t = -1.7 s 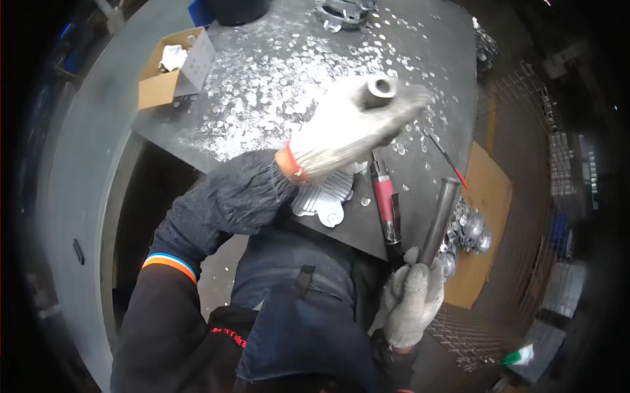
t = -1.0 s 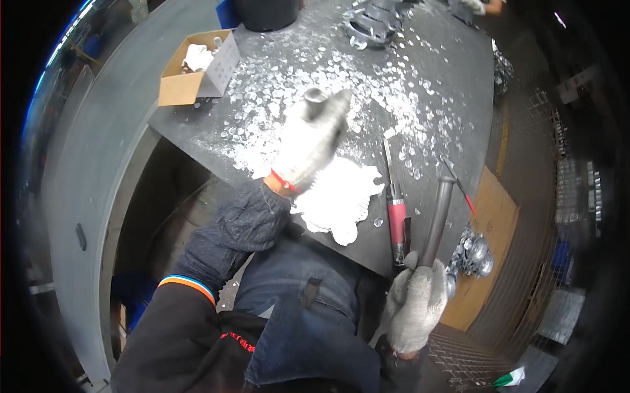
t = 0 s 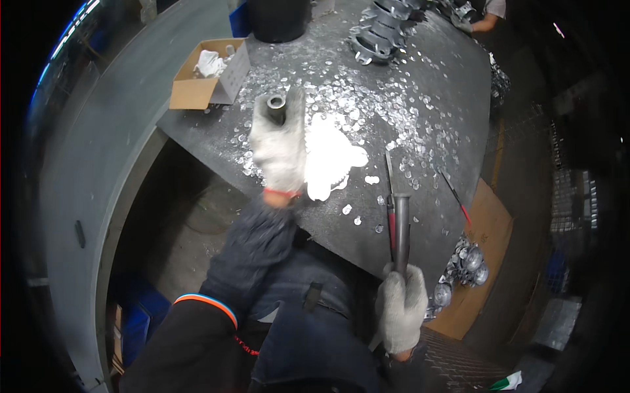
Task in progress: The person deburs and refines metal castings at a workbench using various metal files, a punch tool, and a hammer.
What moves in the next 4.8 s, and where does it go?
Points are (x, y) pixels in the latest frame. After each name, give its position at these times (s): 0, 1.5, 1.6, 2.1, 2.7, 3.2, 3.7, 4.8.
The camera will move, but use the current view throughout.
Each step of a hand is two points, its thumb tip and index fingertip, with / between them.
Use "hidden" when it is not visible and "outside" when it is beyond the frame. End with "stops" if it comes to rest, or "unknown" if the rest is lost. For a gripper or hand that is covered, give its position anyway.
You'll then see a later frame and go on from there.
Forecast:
short hollow steel punch: (277, 108) (388, 117) (392, 122) (350, 103) (349, 114) (336, 128) (353, 162) hidden
steel hammering bar: (402, 241) hidden hidden (455, 215) (333, 217) (390, 240) (414, 243) (433, 225)
round finned aluminium casting: (327, 157) (335, 184) (335, 184) (335, 184) (326, 187) (358, 192) hidden (343, 167)
left hand: (292, 88)/(290, 97) (417, 121)/(402, 126) (417, 130)/(399, 130) (385, 90)/(383, 109) (379, 112)/(355, 118) (364, 112)/(351, 156) (384, 168)/(386, 180) (327, 54)/(343, 92)
right hand: (391, 275)/(389, 271) (581, 325)/(584, 270) unknown

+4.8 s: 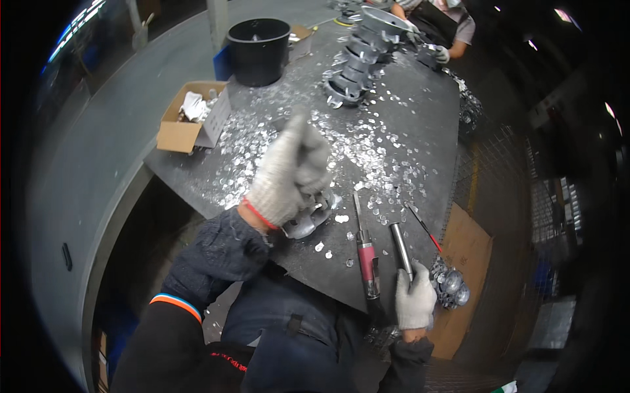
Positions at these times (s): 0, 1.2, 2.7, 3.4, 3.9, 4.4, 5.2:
short hollow steel punch: hidden hidden (287, 224) (292, 224) (300, 225) stops
steel hammering bar: (404, 255) (395, 246) stops
red-handled hand file: (425, 228) (425, 228) (425, 228) (435, 230) (344, 266) (342, 277) (341, 279)
round finned aluminium casting: (311, 211) (412, 112) (400, 119) stops
round finned aluminium casting: hidden hidden (386, 251) (311, 250) stops
left hand: (297, 109)/(311, 144) (394, 117)/(397, 116) (308, 235)/(319, 207) (294, 230)/(290, 221) (295, 233)/(299, 222) stops
right hand: (402, 273)/(414, 268) (415, 287)/(431, 282) (406, 273)/(410, 259) (447, 247)/(449, 241) (340, 268)/(343, 258) (329, 271)/(328, 262) (331, 271)/(328, 266)

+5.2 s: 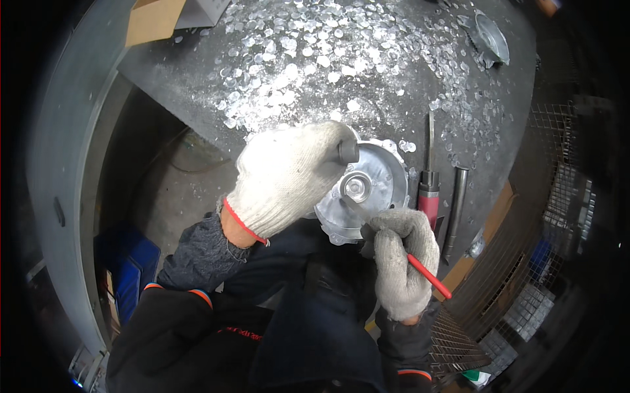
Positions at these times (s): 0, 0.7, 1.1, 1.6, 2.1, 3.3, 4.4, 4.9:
red-handled hand file: (398, 249) (421, 221) (414, 214) (419, 200) (422, 220) (421, 239) (388, 240) (381, 253)
right hand: (385, 233)/(380, 221) (399, 221)/(396, 203) (398, 217)/(389, 201) (399, 201)/(395, 185) (407, 209)/(408, 198) (408, 225)/(414, 214) (374, 224)/(381, 211) (361, 243)/(368, 230)

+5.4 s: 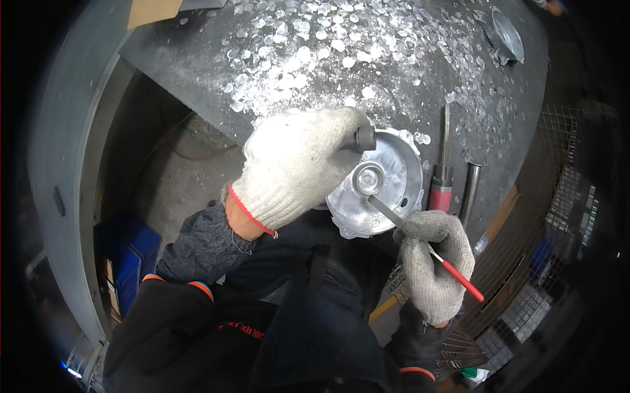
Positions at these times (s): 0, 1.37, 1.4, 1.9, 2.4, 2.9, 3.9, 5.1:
short hollow steel punch: (362, 140) hidden hidden (283, 77) (483, 92) (492, 140) (481, 212) (445, 233)
steel hammering bar: (470, 196) (470, 196) (470, 196) (470, 196) (468, 214) (447, 225) (387, 252) (484, 288)
red-handled hand file: (427, 248) (484, 168) (485, 169) (490, 181) (495, 195) stops
round finned aluminium casting: (370, 181) (399, 189) (416, 196) (416, 215) stops
left hand: (347, 155)/(358, 132) (361, 231)/(385, 213) (372, 233)/(400, 213) (322, 81)/(308, 80) (515, 110)/(495, 133) (508, 173)/(500, 169) (491, 225)/(509, 203) (464, 248)/(446, 231)
right hand: (407, 238)/(414, 223) (486, 194)/(492, 184) (485, 192)/(491, 184) (488, 201)/(497, 197) (466, 229)/(458, 219) (519, 295)/(546, 251) (378, 248)/(408, 208) (458, 320)/(505, 285)

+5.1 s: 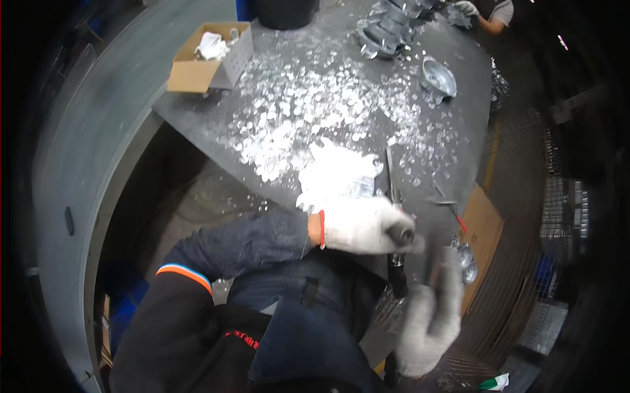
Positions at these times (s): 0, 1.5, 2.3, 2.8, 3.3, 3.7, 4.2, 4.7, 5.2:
short hollow steel punch: (400, 234) (299, 101) (274, 173) (292, 143) (306, 122) (363, 98) (353, 95) (345, 93) (338, 92)
steel hammering bar: (435, 255) (347, 220) (348, 219) (342, 226) (428, 224) stops
round finned aluminium casting: (340, 177) (336, 175) (334, 172) (334, 172) (334, 172) (382, 143) (447, 82) (444, 72) (444, 72)
left hand: (417, 240)/(401, 234) (340, 100)/(335, 109) (311, 168)/(311, 180) (346, 193)/(343, 191) (320, 137)/(309, 122) (359, 119)/(356, 112) (433, 73)/(435, 71) (392, 61)/(401, 59) (336, 92)/(339, 83)
right hand: (423, 289)/(455, 250) (345, 246)/(362, 211) (346, 246)/(358, 214) (351, 276)/(356, 229) (429, 242)/(442, 219) (428, 249)/(441, 234) (431, 305)/(437, 304) (406, 311)/(401, 322) (401, 316)/(397, 324)

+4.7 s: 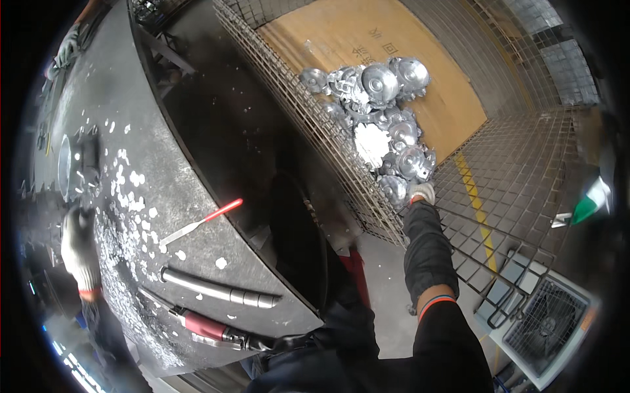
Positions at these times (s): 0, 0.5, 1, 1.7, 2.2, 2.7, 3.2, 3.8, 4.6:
short hollow steel punch: (114, 301) (116, 288) (139, 340) (145, 361) (171, 337) (171, 334) (170, 331) stops
red-handled hand file: (202, 221) (202, 221) (202, 221) (202, 221) (189, 220) (212, 243) (205, 326) (221, 333) (229, 339)
round finned aluminium casting: hidden hidden (433, 100) (169, 332) (197, 335) (200, 332) stops
left hand: (81, 220)/(77, 207) (117, 291)/(110, 290) (138, 329)/(129, 329) (151, 358)/(140, 345) (178, 340)/(176, 342) (177, 336)/(166, 324) (176, 337)/(172, 330) stops
right hand: (418, 176)/(430, 186) (425, 174)/(433, 181) (452, 117)/(444, 126) (188, 362)/(158, 358) (179, 263)/(174, 222) (226, 314)/(217, 291) (198, 357)/(185, 344) (194, 352)/(202, 345) (195, 353)/(202, 345)

